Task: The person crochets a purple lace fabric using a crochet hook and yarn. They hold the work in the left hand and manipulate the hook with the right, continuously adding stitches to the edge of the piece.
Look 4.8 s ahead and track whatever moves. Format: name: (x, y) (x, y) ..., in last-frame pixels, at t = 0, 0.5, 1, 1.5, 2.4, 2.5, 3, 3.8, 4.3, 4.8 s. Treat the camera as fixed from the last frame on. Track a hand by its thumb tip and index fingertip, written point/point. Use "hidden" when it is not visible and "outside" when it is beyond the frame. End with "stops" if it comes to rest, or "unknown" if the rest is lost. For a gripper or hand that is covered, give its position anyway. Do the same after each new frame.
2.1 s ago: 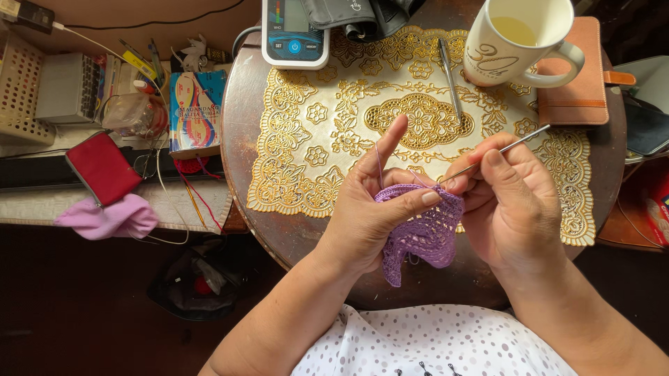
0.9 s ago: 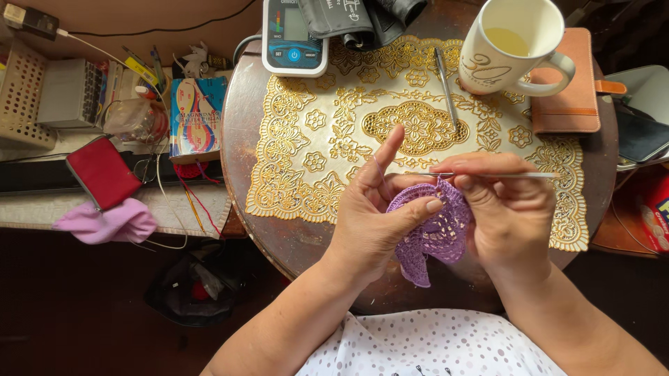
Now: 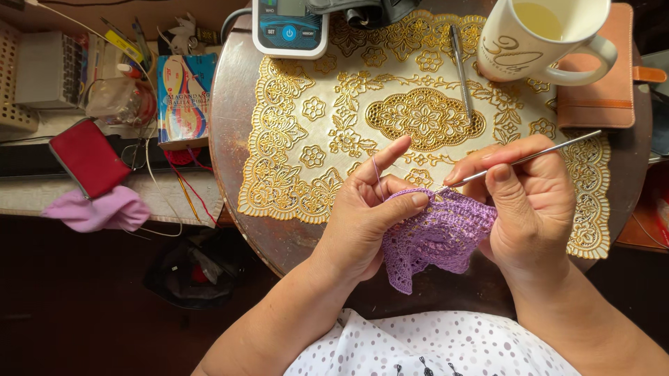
purple crochet lace piece: (435, 234) (437, 232) (436, 234) (432, 234) (425, 240) (430, 239) (461, 242) (448, 236) (461, 235) (452, 242)
silver crochet hook: (518, 161) (524, 169) (529, 175) (525, 185) (529, 234) (549, 215) (531, 162) (570, 202) (562, 163) (528, 178)
left hand: (421, 199)/(408, 141) (423, 199)/(407, 142) (423, 199)/(410, 144) (422, 201)/(408, 146) (430, 209)/(409, 140) (428, 208)/(406, 138) (405, 186)/(401, 183) (456, 215)/(439, 124) (453, 211)/(440, 124) (457, 220)/(435, 123)
right hand: (499, 168)/(496, 170) (492, 173)/(494, 175) (492, 178)/(501, 173) (483, 184)/(491, 179) (478, 220)/(481, 206) (504, 209)/(511, 195) (515, 171)/(499, 180) (525, 197)/(527, 184) (542, 165)/(525, 173) (517, 183)/(507, 188)

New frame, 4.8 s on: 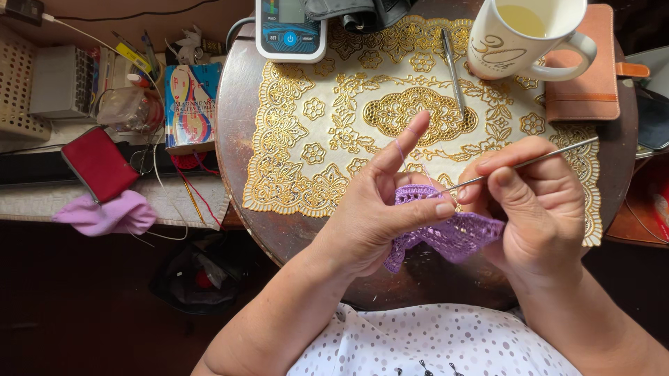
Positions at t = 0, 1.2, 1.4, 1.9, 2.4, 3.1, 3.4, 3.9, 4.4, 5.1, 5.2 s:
purple crochet lace piece: (443, 232) (438, 212) (437, 212) (436, 217) (436, 215) (410, 220) (429, 232) (449, 241) (445, 240) (443, 248) (443, 238)
silver crochet hook: (512, 168) (491, 162) (490, 163) (496, 156) (481, 159) (457, 159) (489, 181) (516, 194) (514, 196) (517, 234) (532, 211)
left hand: (445, 209)/(425, 120) (445, 200)/(401, 111) (445, 199)/(399, 114) (413, 169)/(416, 125) (410, 174)/(391, 108) (395, 164)/(373, 105) (428, 206)/(400, 118) (447, 221)/(405, 122) (439, 213)/(407, 130) (444, 205)/(415, 139) (443, 203)/(413, 137)
right hand: (502, 172)/(493, 178) (483, 172)/(474, 170) (476, 168)/(470, 166) (476, 164)/(468, 164) (452, 169)/(449, 172) (439, 180)/(427, 141) (459, 192)/(454, 178) (472, 199)/(469, 185) (469, 197)/(463, 187) (462, 217)/(460, 202) (486, 207)/(482, 190)

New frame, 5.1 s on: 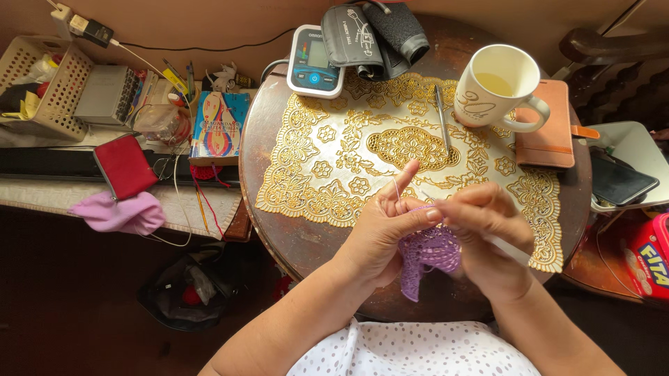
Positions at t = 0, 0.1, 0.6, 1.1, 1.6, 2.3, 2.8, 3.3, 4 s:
purple crochet lace piece: (428, 253) (428, 243) (428, 241) (431, 237) (430, 239) (421, 245) (419, 248) stops
silver crochet hook: (483, 232) (495, 216) (508, 206) (486, 200) (476, 196) (482, 182) (492, 185) (478, 184) (480, 182)
left hand: (430, 211)/(412, 163) (429, 209)/(411, 162) (429, 208)/(410, 154) (434, 208)/(403, 140) (433, 214)/(407, 147) (425, 215)/(412, 161) (425, 216)/(412, 164) stops
right hand: (443, 218)/(442, 204) (462, 211)/(459, 197) (497, 205)/(480, 202) (472, 199)/(462, 191) (465, 201)/(460, 194) (485, 184)/(464, 186) (486, 192)/(466, 199) (478, 186)/(460, 189) (479, 187)/(459, 191)

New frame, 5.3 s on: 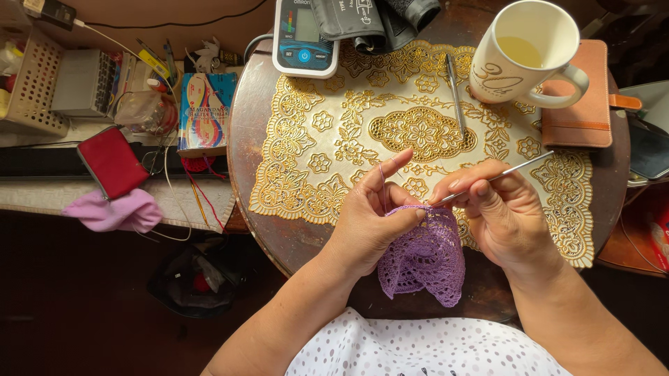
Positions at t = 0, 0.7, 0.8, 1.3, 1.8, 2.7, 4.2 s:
silver crochet hook: (492, 179) (496, 178) (488, 172) (489, 175) (486, 171) (474, 173) (487, 176)
right hand: (481, 189)/(461, 193) (484, 189)/(461, 194) (485, 180)/(464, 186) (482, 185)/(462, 191) (481, 178)/(461, 181) (477, 176)/(456, 183) (478, 188)/(463, 193)

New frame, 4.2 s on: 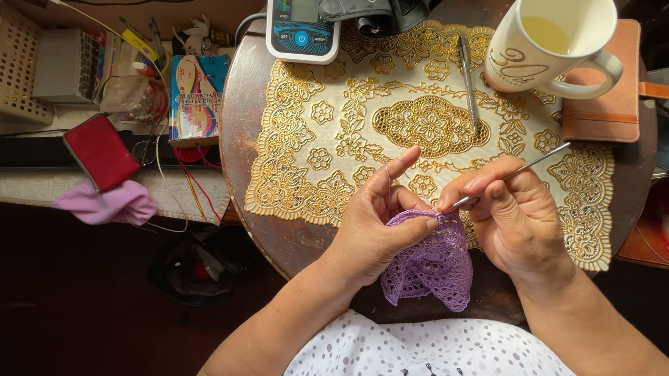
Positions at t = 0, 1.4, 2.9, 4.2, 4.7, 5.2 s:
silver crochet hook: (505, 178) (511, 189) (508, 218) (502, 217) (508, 181) (497, 203)
left hand: (434, 226)/(416, 152) (431, 224)/(415, 155) (426, 219)/(406, 151) (430, 221)/(404, 142) (435, 219)/(419, 145) (431, 214)/(414, 143)
right hand: (495, 190)/(476, 194) (487, 202)/(470, 201) (469, 220)/(459, 214) (480, 216)/(467, 212) (501, 187)/(476, 190) (472, 208)/(457, 197)

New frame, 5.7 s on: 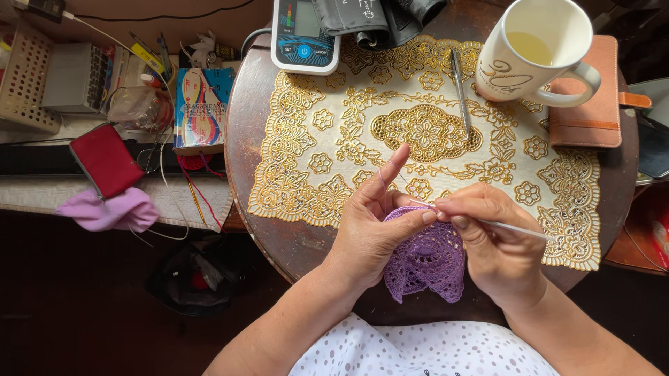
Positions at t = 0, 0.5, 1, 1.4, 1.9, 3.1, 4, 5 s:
purple crochet lace piece: (425, 255) (423, 254) (429, 255) (435, 263) (442, 287) (444, 252) (439, 248) (438, 249)
silver crochet hook: (479, 219) (508, 203) (479, 195) (489, 210) (496, 230) (491, 190) (488, 187) (482, 196)
left hand: (429, 218)/(405, 149) (426, 219)/(419, 163) (434, 222)/(420, 156) (436, 221)/(424, 158) (433, 231)/(426, 175) (430, 239)/(412, 151) (417, 232)/(407, 154) (438, 218)/(433, 173)
right hand: (448, 215)/(442, 208) (482, 205)/(466, 199) (469, 198)/(454, 192) (476, 215)/(460, 205) (470, 256)/(456, 222) (484, 197)/(475, 187) (481, 190)/(472, 183) (468, 202)/(463, 191)

